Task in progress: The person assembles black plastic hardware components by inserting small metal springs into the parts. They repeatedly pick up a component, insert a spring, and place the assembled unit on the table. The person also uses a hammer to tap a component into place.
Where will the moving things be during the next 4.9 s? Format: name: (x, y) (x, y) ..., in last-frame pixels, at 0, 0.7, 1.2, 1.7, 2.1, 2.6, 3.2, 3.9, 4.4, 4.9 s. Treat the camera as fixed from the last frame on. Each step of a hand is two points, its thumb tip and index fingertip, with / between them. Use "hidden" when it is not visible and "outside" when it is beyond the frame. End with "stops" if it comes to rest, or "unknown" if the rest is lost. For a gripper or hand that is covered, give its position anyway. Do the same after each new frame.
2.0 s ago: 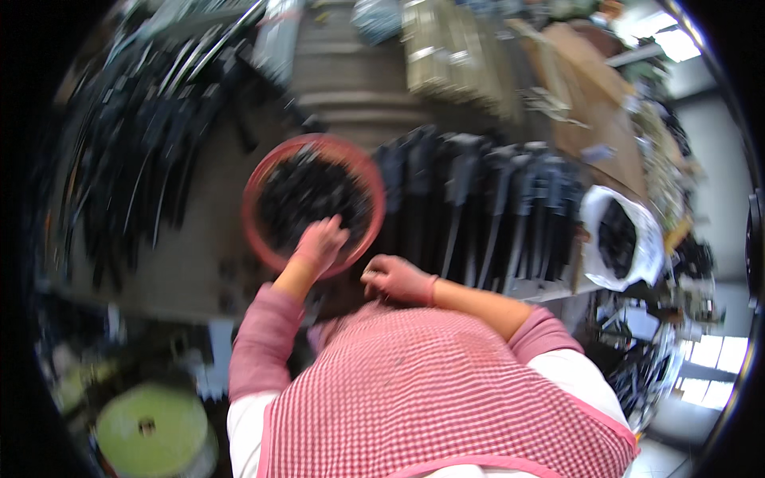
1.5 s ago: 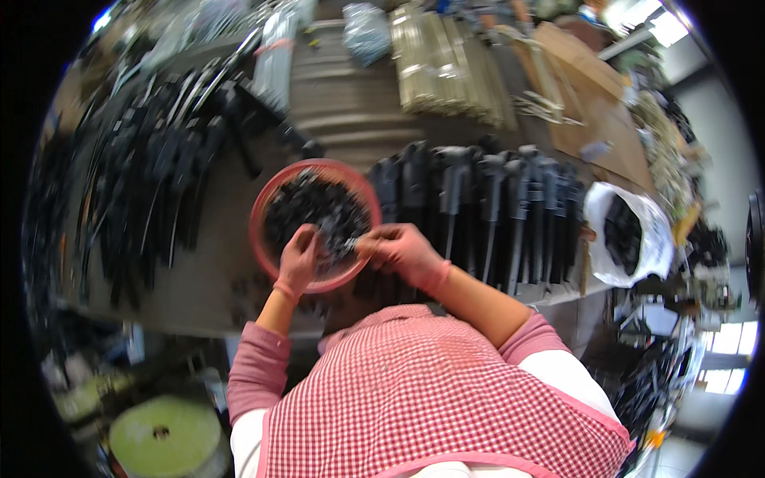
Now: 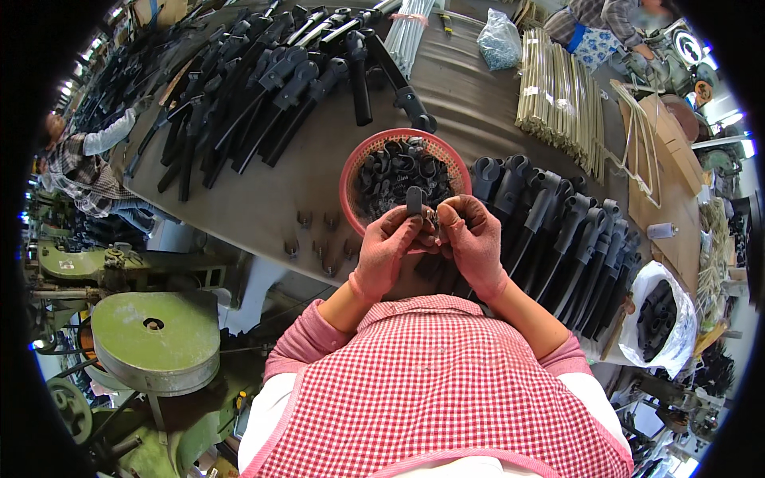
black U-shaped plastic clip: (414, 203) (401, 250) (386, 271) (356, 271) hidden hidden hidden hidden hidden hidden
black U-shaped plastic clip: hidden hidden hidden hidden hidden (413, 199) (399, 255) (355, 294) (350, 287) hidden
small metal spring: (435, 217) (408, 260) hidden hidden hidden hidden hidden hidden hidden hidden
small metal spring: hidden hidden hidden hidden (450, 256) (429, 211) (402, 266) hidden hidden hidden
left hand: (414, 217)/(427, 210) (393, 261)/(396, 257) (379, 283)/(382, 276) (364, 264)/(358, 255) (373, 211)/(368, 209) (409, 211)/(419, 209) (383, 263)/(393, 248) (350, 290)/(356, 285) (337, 274)/(337, 272) (441, 227)/(435, 219)
right hand: (445, 211)/(438, 211) (410, 249)/(408, 251) (394, 279)/(390, 281) (441, 257)/(437, 265) (453, 253)/(445, 253) (440, 215)/(435, 205) (409, 278)/(400, 262) (428, 259)/(424, 263) (434, 255)/(428, 261) (457, 254)/(448, 257)

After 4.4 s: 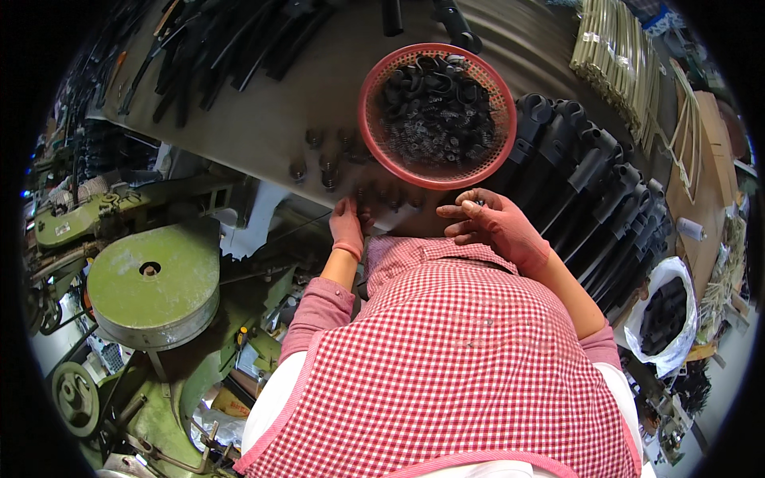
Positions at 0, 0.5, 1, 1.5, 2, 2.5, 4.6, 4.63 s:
black U-shaped plastic clip: hidden hidden (433, 123) (453, 114) (457, 126) (458, 127) hidden hidden
small metal spring: (479, 203) (488, 206) (480, 181) (477, 140) (478, 164) (476, 161) hidden hidden
left hand: (349, 200)/(349, 197) (472, 160)/(467, 150) (428, 126)/(433, 130) (448, 132)/(459, 123) (457, 160)/(461, 136) (458, 155)/(463, 133) (436, 146)/(440, 148) (437, 143)/(440, 146)
right hand: (467, 201)/(458, 205) (495, 204)/(483, 205) (491, 183)/(484, 178) (493, 147)/(475, 139) (479, 179)/(473, 169) (482, 177)/(473, 167) (435, 225)/(433, 219) (442, 222)/(438, 219)

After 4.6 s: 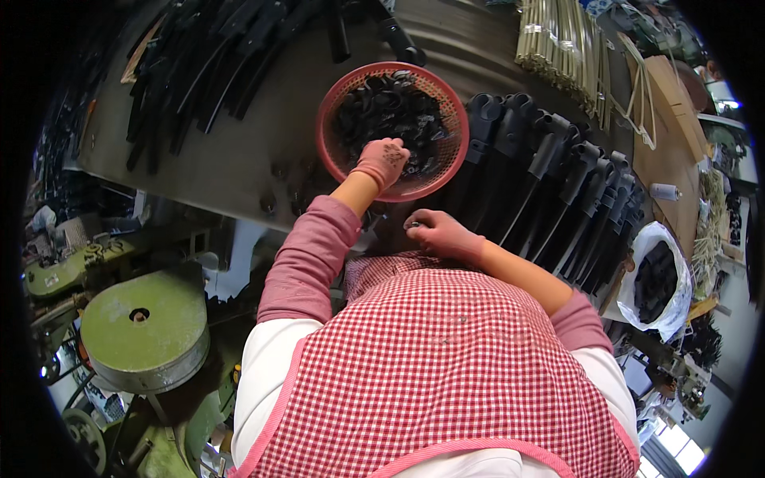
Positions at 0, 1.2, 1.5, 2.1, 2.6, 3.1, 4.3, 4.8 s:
black U-shaped plastic clip: hidden (404, 158) (403, 189) (363, 235) (347, 245) (351, 248) hidden hidden
black U-shaped plastic clip: hidden hidden hidden hidden hidden hidden (390, 142) (384, 205)
small metal spring: (415, 225) (419, 185) (405, 204) hidden hidden hidden hidden hidden
left hand: (396, 159)/(399, 161) (401, 176)/(410, 172) (392, 202)/(395, 190) (358, 246)/(360, 237) (344, 253)/(349, 250) (341, 243)/(340, 236) (375, 147)/(377, 139) (372, 212)/(378, 206)
right hand: (412, 233)/(408, 231) (433, 182)/(424, 180) (413, 204)/(409, 198) (368, 256)/(370, 235) (353, 250)/(357, 245) (354, 259)/(355, 240) (414, 159)/(411, 155) (390, 216)/(385, 213)

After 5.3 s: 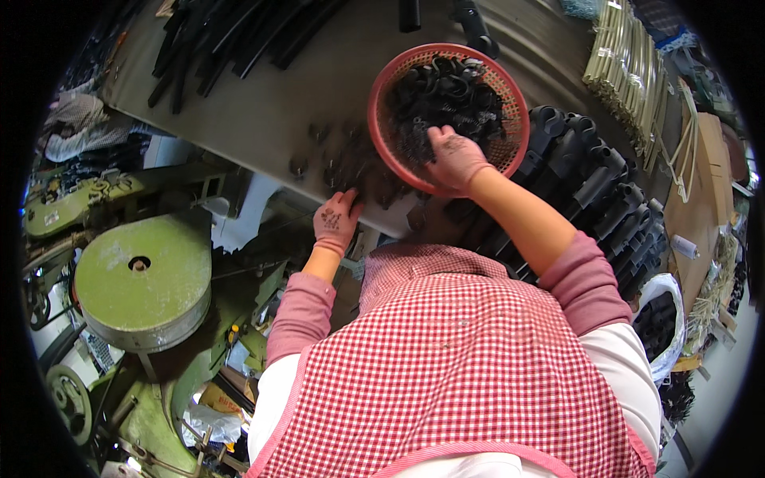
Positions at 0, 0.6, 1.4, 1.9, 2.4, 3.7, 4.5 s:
black U-shaped plastic clip: hidden (418, 116) (442, 121) (454, 111) (466, 122) (473, 132) (445, 123)
small metal spring: hidden hidden (481, 130) (479, 137) (491, 140) (491, 159) (495, 151)
left hand: (361, 203)/(354, 192) (417, 118)/(411, 117) (439, 122)/(441, 119) (465, 134)/(471, 122) (479, 148)/(480, 128) (471, 146)/(471, 161) (466, 136)/(468, 140)
right hand: (432, 162)/(432, 134) (444, 142)/(446, 125) (495, 128)/(485, 129) (492, 140)/(475, 139) (512, 132)/(495, 114) (509, 157)/(494, 137) (499, 159)/(493, 141)

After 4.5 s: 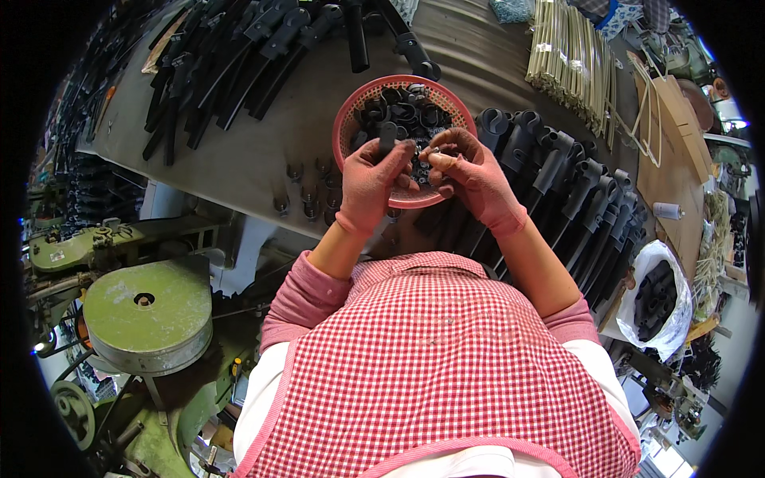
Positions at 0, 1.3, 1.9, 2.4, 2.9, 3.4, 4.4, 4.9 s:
black U-shaped plastic clip: (387, 139) (375, 251) hidden hidden hidden hidden hidden hidden
black U-shaped plastic clip: hidden hidden (371, 142) (387, 175) (385, 181) (380, 169) (346, 247) hidden
small metal spring: hidden hidden hidden (423, 185) (412, 185) (402, 179) hidden hidden
left hand: (405, 145)/(409, 149) (359, 248)/(358, 239) (372, 146)/(366, 140) (412, 188)/(404, 171) (406, 190)/(412, 177) (390, 176)/(407, 176) (346, 254)/(344, 247) (359, 223)/(358, 213)
right hand: (435, 156)/(429, 144) (375, 265)/(380, 248) (419, 204)/(412, 195) (431, 158)/(417, 146) (419, 173)/(407, 175) (406, 191)/(408, 185) (396, 240)/(388, 229) (430, 210)/(423, 203)

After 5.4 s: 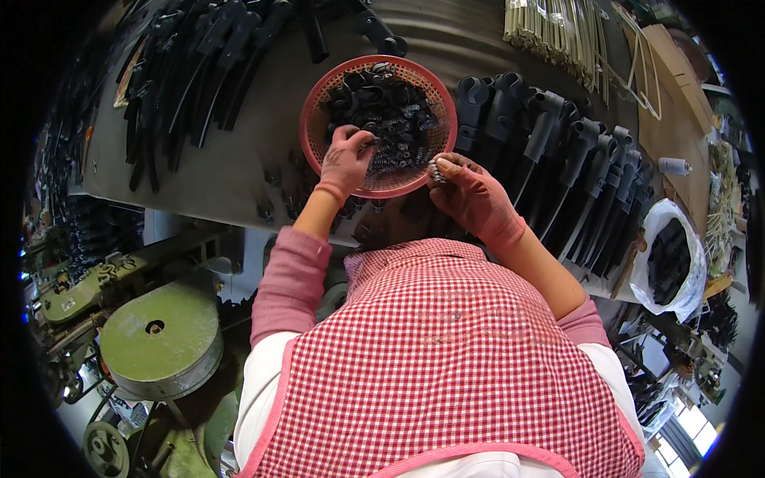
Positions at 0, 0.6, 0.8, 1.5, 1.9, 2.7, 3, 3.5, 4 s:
black U-shaped plastic clip: (369, 142) (368, 160) (376, 168) (414, 235) hidden hidden hidden hidden hidden
black U-shaped plastic clip: hidden hidden hidden hidden hidden (380, 145) (385, 154) (380, 160) (362, 162)
small metal spring: (436, 173) (379, 174) (387, 182) hidden hidden hidden hidden hidden hidden
small metal spring: hidden hidden hidden hidden hidden (402, 165) (403, 164) (403, 178) (407, 182)
left hand: (372, 147)/(375, 144) (373, 178)/(381, 171) (374, 182)/(384, 173) (378, 182)/(379, 172) (392, 163)/(393, 157) (392, 172)/(390, 152) (397, 177)/(394, 156) (391, 177)/(397, 162) (382, 176)/(387, 163)
right hand: (447, 162)/(438, 158) (392, 191)/(381, 171) (392, 187)/(387, 175) (415, 242)/(413, 228) (424, 231)/(418, 221) (416, 164)/(407, 157) (414, 168)/(403, 157) (411, 176)/(398, 161) (420, 166)/(406, 155)

